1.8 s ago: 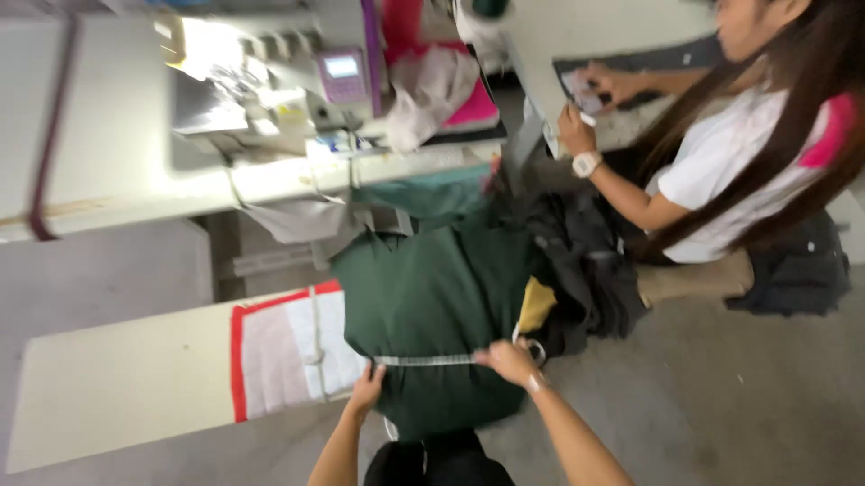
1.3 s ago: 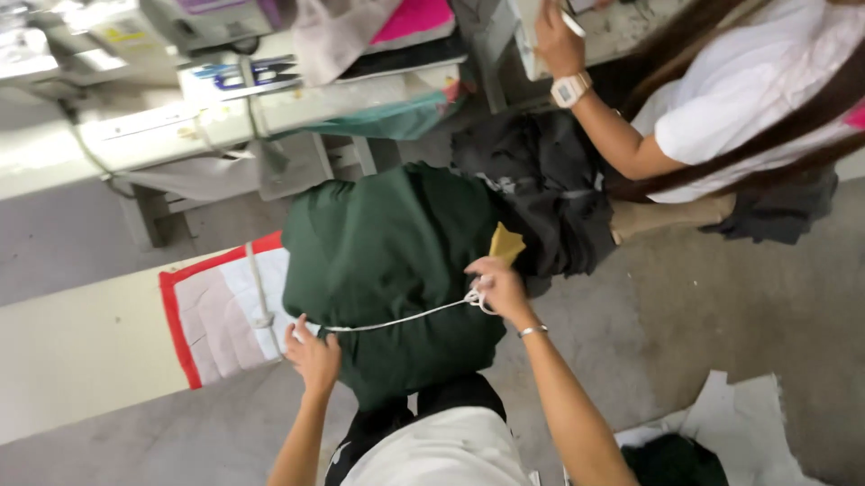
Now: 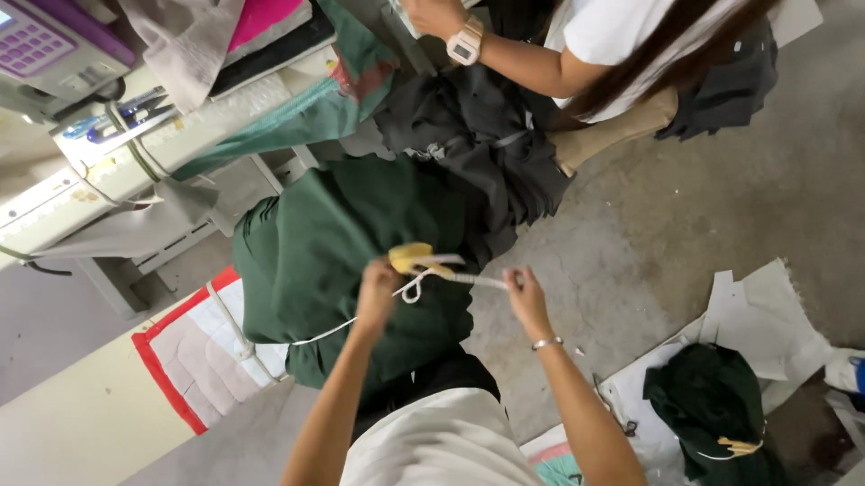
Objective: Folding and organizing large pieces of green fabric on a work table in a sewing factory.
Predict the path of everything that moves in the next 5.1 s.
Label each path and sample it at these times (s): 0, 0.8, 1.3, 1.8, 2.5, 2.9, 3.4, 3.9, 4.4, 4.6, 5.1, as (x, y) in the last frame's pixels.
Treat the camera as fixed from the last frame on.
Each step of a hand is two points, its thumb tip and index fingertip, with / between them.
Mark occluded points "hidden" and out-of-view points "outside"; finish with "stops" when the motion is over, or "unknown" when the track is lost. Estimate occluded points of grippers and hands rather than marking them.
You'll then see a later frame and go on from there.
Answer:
large bundle of dark green fabric panels: (351, 263) (351, 263) (351, 263) (351, 263) (354, 267) (351, 269) (346, 274) (328, 283) (335, 272) (334, 275) (331, 290)
white cord with yellow cloth tag: (419, 267) (380, 299) outside (162, 442) (130, 462) stops
left hand: (404, 277)/(403, 275) (332, 352)/(321, 364) outside (122, 450)/(111, 448) (344, 363)/(335, 348) (343, 353)/(333, 342) (400, 389)/(384, 357) (381, 390)/(358, 370) (339, 355)/(336, 364) (343, 374)/(368, 365) (391, 378)/(390, 367)
right hand: (504, 276)/(508, 279) (476, 244)/(466, 238) (480, 221)/(469, 216) (518, 182)/(508, 172) (369, 370)/(364, 376) (426, 338)/(409, 341) (347, 366)/(386, 315) (336, 372)/(360, 314) (377, 397)/(354, 401) (367, 382)/(356, 384) (419, 344)/(425, 345)

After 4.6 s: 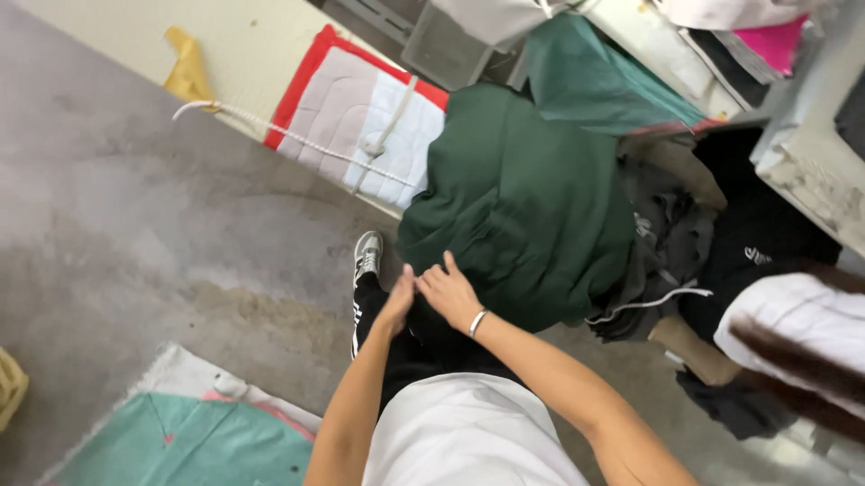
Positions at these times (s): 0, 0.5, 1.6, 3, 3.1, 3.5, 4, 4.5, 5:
large bundle of dark green fabric panels: (520, 209) (512, 214) (544, 224) (532, 223) (526, 230) (516, 229) (526, 229) stops
narrow stack of dark green fabric pieces: hidden hidden (449, 231) (473, 205) (473, 189) outside outside outside outside
left hand: (408, 259)/(415, 274) (455, 310)/(461, 303) (445, 245)/(394, 239) (446, 207)/(435, 185) (467, 166)/(429, 121) outside outside outside outside
right hand: (429, 289)/(422, 281) (542, 327)/(539, 331) (696, 305)/(652, 300) (653, 318)/(608, 311) (615, 308)/(573, 296) (469, 271)/(454, 263) (380, 115)/(403, 50) (381, 136)/(382, 109) (345, 146)/(347, 137)

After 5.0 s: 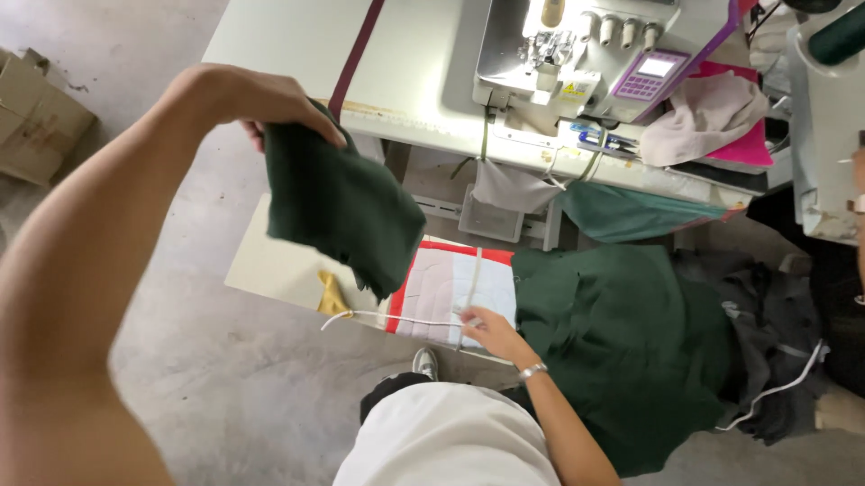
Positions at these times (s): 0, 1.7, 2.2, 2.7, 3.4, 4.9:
narrow stack of dark green fabric pieces: (341, 203) (313, 250) (303, 257) (308, 248) stops
left hand: (342, 155)/(313, 160) (296, 279)/(287, 271) (349, 213)/(328, 203) (322, 181)/(299, 164) (501, 372)/(497, 360) (647, 409)/(647, 401)
right hand: (462, 328)/(460, 321) (579, 441)/(595, 436) unknown

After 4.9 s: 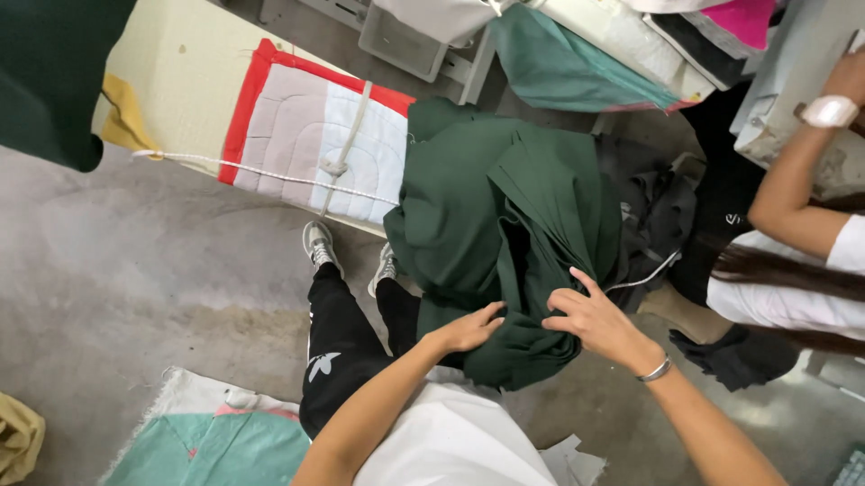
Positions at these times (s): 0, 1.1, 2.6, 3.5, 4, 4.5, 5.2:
wide stack of dark green fabric pieces: (527, 283) (523, 268) (675, 35) (187, 96) stops
left hand: (502, 316)/(505, 305) (504, 358)/(503, 340) unknown
right hand: (571, 326)/(554, 324) (574, 335)/(536, 324) outside (314, 126)/(360, 117) (371, 290)/(378, 285) (484, 258)/(524, 244) (550, 241)/(550, 247)

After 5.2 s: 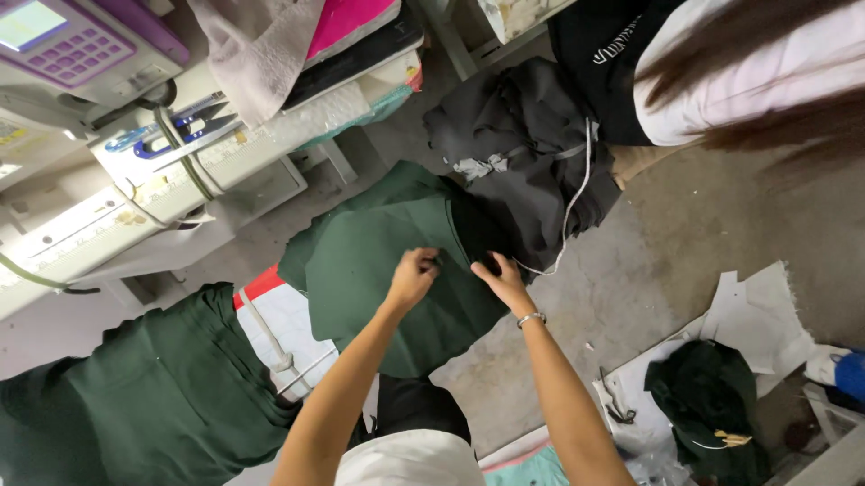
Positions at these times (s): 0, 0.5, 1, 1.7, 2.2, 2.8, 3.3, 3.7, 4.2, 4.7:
stack of curved dark green fabric pieces: (392, 277) (408, 274) (428, 302) (293, 318) (293, 344) (254, 343) (261, 340) (264, 341) (252, 340) (252, 339)
white cord with yellow cloth tag: (308, 370) (308, 370) (308, 370) (308, 370) hidden hidden hidden hidden (335, 383) (333, 377)
left hand: (442, 268)/(438, 249) (437, 226)/(411, 178) (395, 310)/(423, 279) (190, 404)/(192, 346) (258, 456)/(260, 426) (259, 403)/(262, 395) (289, 358)/(294, 355) (363, 360)/(365, 363) (358, 370)/(360, 372) (365, 365)/(366, 353)
right hand: (475, 261)/(487, 253) (477, 298)/(494, 280) (470, 322)/(509, 264) (359, 349)/(360, 318) (342, 380)/(323, 386) (304, 360)/(290, 337) (318, 349)/(296, 325) (323, 347)/(297, 324) (310, 346)/(289, 317) (311, 344)/(289, 316)

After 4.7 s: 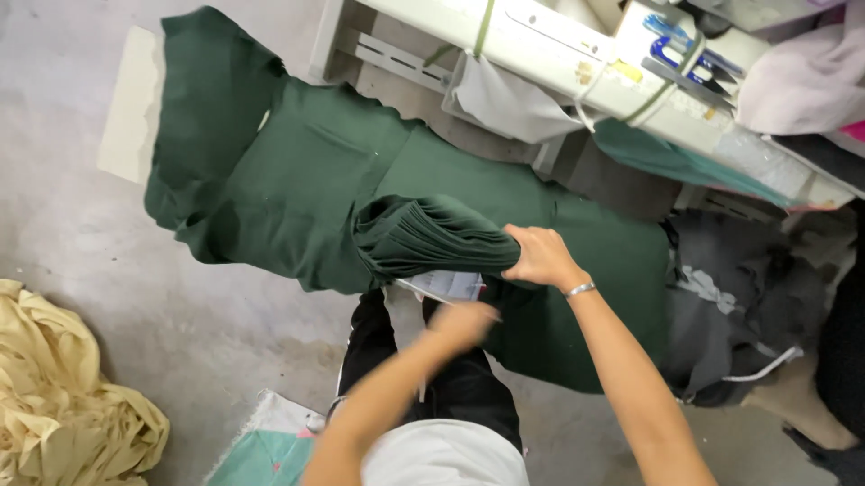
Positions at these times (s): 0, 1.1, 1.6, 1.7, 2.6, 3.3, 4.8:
stack of curved dark green fabric pieces: (443, 216) (469, 202) (441, 237) (445, 244) (448, 236) (440, 229) (440, 229)
white cord with yellow cloth tag: (432, 296) (306, 125) (298, 117) (292, 120) (294, 133) stops
left hand: (480, 319)/(489, 312) (340, 141)/(331, 132) (338, 117)/(329, 105) (327, 135)/(324, 116) (386, 224)/(387, 188) (476, 252)/(468, 256) (492, 337)/(492, 322)
right hand: (503, 276)/(507, 239) (501, 300)/(516, 288) (445, 321)/(454, 325) (447, 324)/(454, 318) (432, 310)/(430, 310) (555, 340)/(567, 314) (518, 322)/(529, 319)

